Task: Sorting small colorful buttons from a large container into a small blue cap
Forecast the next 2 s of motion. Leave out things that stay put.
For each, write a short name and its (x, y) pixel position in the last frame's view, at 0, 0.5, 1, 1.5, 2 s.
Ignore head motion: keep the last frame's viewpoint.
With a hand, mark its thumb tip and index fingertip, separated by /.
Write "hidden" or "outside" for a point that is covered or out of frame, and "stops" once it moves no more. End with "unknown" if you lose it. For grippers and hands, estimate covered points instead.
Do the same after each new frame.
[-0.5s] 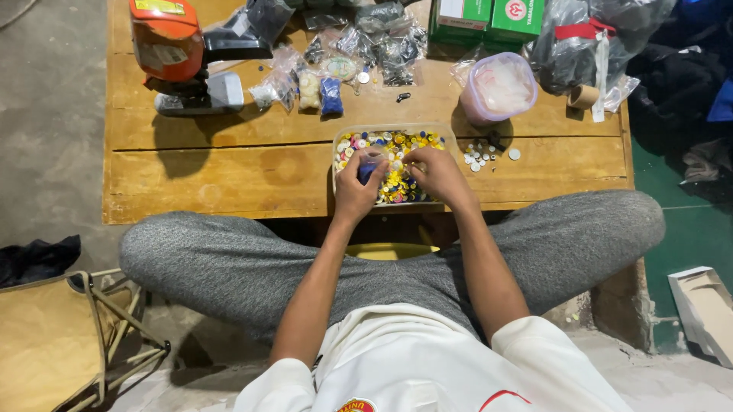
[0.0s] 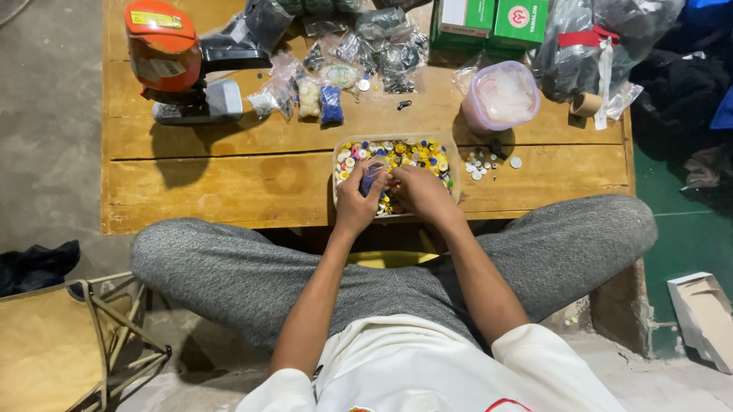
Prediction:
right hand: (395, 194)/(391, 179) (400, 189)/(399, 180) (406, 183)/(396, 178) (400, 181)/(396, 175) (408, 177)/(402, 168)

